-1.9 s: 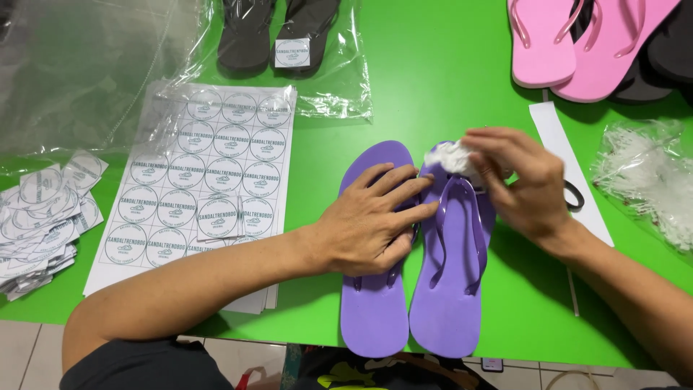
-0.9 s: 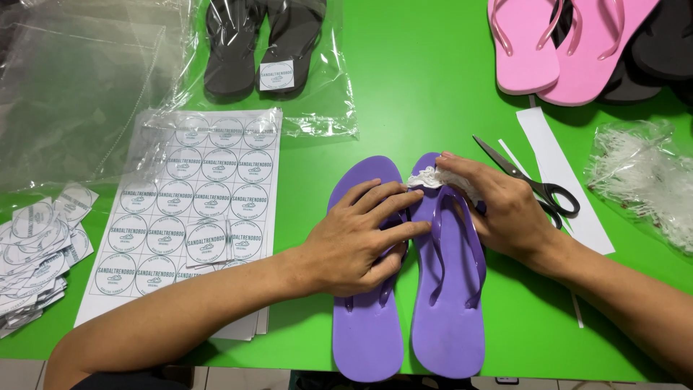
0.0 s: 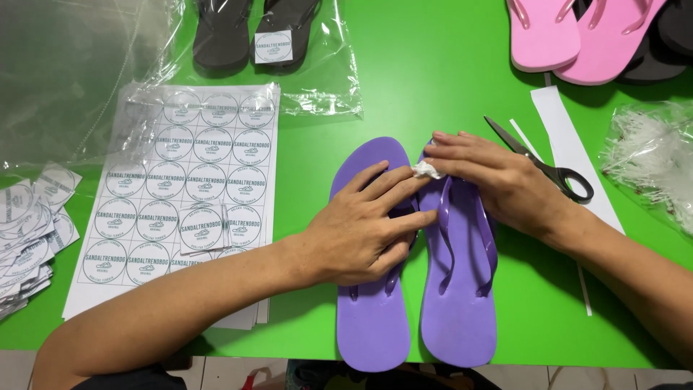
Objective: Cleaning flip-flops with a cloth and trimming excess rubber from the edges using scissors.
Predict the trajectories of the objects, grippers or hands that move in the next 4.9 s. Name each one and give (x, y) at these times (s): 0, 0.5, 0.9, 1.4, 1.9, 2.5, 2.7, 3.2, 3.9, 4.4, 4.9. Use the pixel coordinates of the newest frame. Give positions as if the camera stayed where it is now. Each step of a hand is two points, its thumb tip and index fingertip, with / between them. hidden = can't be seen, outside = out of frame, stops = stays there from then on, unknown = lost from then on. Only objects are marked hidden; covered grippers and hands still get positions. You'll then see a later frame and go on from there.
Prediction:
purple flip-flop: (371, 256) (371, 256) (371, 256) (371, 256) (371, 256) (382, 254) (384, 254) (383, 251) (377, 251) (386, 248) (387, 249)
crumpled white cloth: (429, 170) (440, 150) (469, 222) (472, 208) (457, 156) (389, 126) (335, 163) (380, 150) (362, 193) (379, 310) (417, 296)
left hand: (409, 245)/(436, 217) (408, 244)/(441, 213) (408, 244)/(441, 212) (406, 242)/(440, 213) (388, 236)/(414, 198) (377, 261)/(381, 185) (382, 264)/(348, 202) (383, 262)/(331, 226) (352, 216)/(330, 205) (356, 195)/(360, 168) (352, 200)/(361, 166)
right hand: (456, 176)/(429, 162) (464, 164)/(449, 144) (508, 243)/(487, 226) (496, 236)/(474, 212) (488, 172)/(471, 151) (411, 143)/(380, 126) (396, 162)/(348, 171) (413, 177)/(386, 159) (391, 212)/(367, 200) (398, 299)/(386, 308) (457, 325)/(436, 316)

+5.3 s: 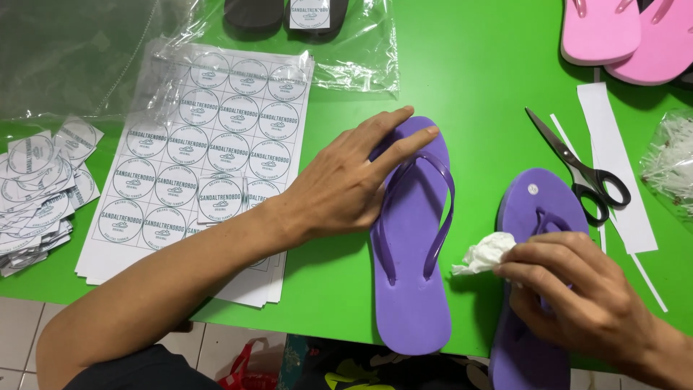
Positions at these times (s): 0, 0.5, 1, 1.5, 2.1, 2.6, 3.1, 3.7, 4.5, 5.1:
purple flip-flop with size sticker: (536, 287) (519, 211) (526, 204) (526, 204) (526, 204) (526, 204) (526, 204) (519, 186) stops
crumpled white cloth: (485, 255) (475, 141) (438, 247) (435, 235) (390, 344) (544, 168) (593, 174) (624, 204) (555, 257) (508, 294)
left hand: (403, 190)/(429, 133) (434, 192)/(431, 170) (397, 186)/(408, 185) (390, 179)/(396, 186) (382, 186)/(402, 183) (381, 189)/(440, 167) (428, 168)/(479, 144) (523, 180)/(507, 155) (494, 176)/(554, 131) (502, 182)/(553, 152)
right hand: (510, 277)/(504, 269) (501, 164)/(487, 151) (475, 288)/(452, 277) (473, 265)/(450, 255) (440, 385)/(428, 376) (578, 190)/(566, 169) (601, 177)/(587, 132) (583, 212)/(618, 166) (554, 259)/(503, 248) (561, 325)/(529, 336)

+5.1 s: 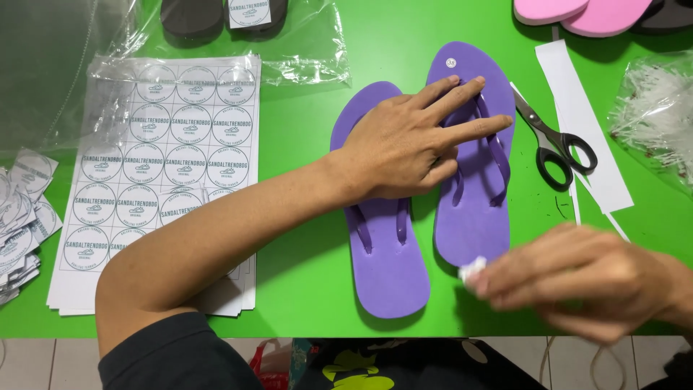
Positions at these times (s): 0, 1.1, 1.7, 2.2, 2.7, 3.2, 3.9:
purple flip-flop with size sticker: (473, 159) (477, 172) (474, 169) (472, 172) (462, 178) (472, 184) (472, 181)
crumpled white cloth: (473, 271) (441, 53) (525, 227) (522, 225) (579, 91) (536, 22) (468, 270)
left hand: (462, 156)/(508, 118) (441, 235)/(463, 169) (440, 235)/(456, 171) (439, 237)/(455, 172) (434, 216)/(434, 165) (450, 229)/(420, 171) (448, 229)/(425, 164)
right hand: (529, 296)/(495, 311) (483, 84)/(438, 74) (584, 244)/(551, 256) (575, 238)/(536, 251) (596, 113)/(605, 76) (555, 31)/outside (530, 337)/(488, 323)

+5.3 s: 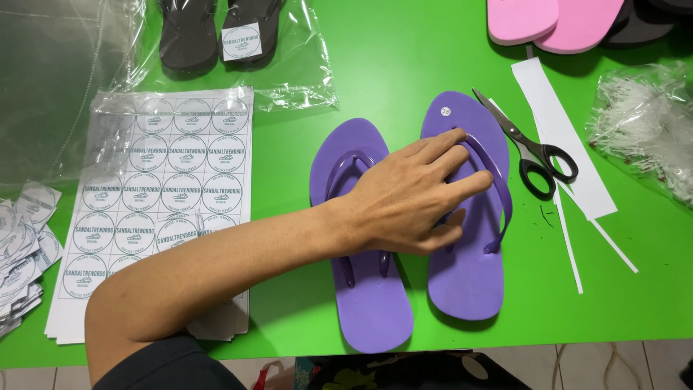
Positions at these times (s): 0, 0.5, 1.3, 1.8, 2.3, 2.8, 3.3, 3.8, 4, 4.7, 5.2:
purple flip-flop with size sticker: (466, 206) (464, 209) (473, 222) (476, 207) (462, 185) (442, 176) (444, 192) (448, 210) (448, 213) (449, 236) (466, 240)
black-handled scissors: (528, 145) (531, 148) (576, 96) (573, 97) (553, 137) (541, 151) (541, 159) (550, 151) (549, 163) (548, 196) (545, 183)
left hand: (462, 221)/(485, 181) (457, 188)/(475, 133) (454, 143)/(446, 139) (453, 147)/(454, 143) (460, 131)/(430, 67) (414, 95)/(410, 92) (431, 129)/(435, 104) (440, 155)/(428, 132) (440, 157)/(432, 133) (441, 152)/(429, 139) (444, 179)/(455, 157)

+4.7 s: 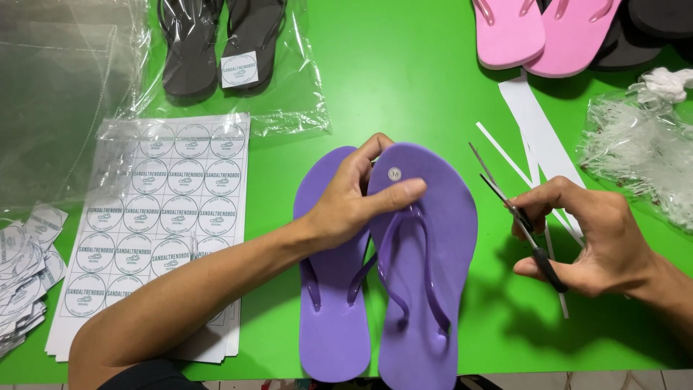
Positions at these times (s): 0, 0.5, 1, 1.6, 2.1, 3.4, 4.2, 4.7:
purple flip-flop with size sticker: (423, 265) (440, 271) (464, 259) (471, 255) (477, 252) (484, 251) (493, 227) (478, 239)
black-handled scissors: (524, 225) (522, 215) (527, 221) (539, 232) (544, 223) (543, 164) (550, 233) (534, 261)
left hand: (415, 183)/(406, 169) (419, 209)/(431, 186) (415, 203)/(423, 184) (412, 195)/(410, 177) (411, 196)/(414, 174) (414, 195)/(421, 178) (415, 190)/(413, 167) (417, 210)/(415, 168)
right hand: (514, 270)/(517, 206) (516, 269)/(520, 203) (528, 266)/(531, 209) (535, 278)/(547, 214) (536, 263)/(551, 205) (533, 205)/(565, 156) (563, 286)/(558, 219) (546, 319)/(537, 245)

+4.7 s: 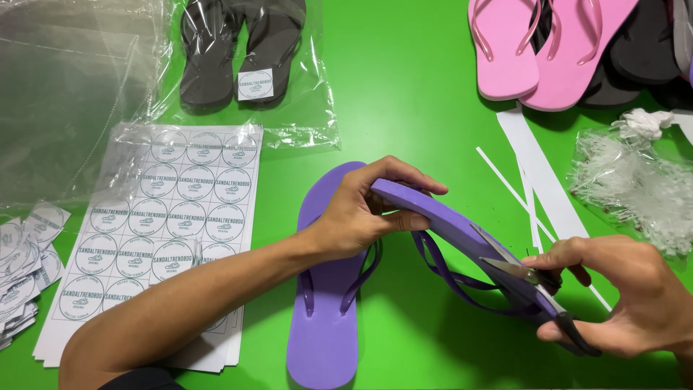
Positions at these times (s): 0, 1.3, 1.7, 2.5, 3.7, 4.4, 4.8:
purple flip-flop with size sticker: (484, 255) (469, 250) (460, 266) (438, 292) (433, 293) stops
black-handled scissors: (532, 280) (514, 269) (518, 277) (531, 248) (521, 280) (517, 283) (515, 287)
left hand: (427, 225)/(426, 187) (423, 203)/(421, 187) (424, 213)/(406, 199) (437, 229)/(431, 219) (416, 235)/(414, 216) stops
right hand: (544, 336)/(535, 265) (514, 329)/(514, 284) (519, 334)/(515, 276) (530, 298)/(533, 242) (526, 332)/(529, 284) (521, 330)/(523, 286) (517, 326)/(519, 282)

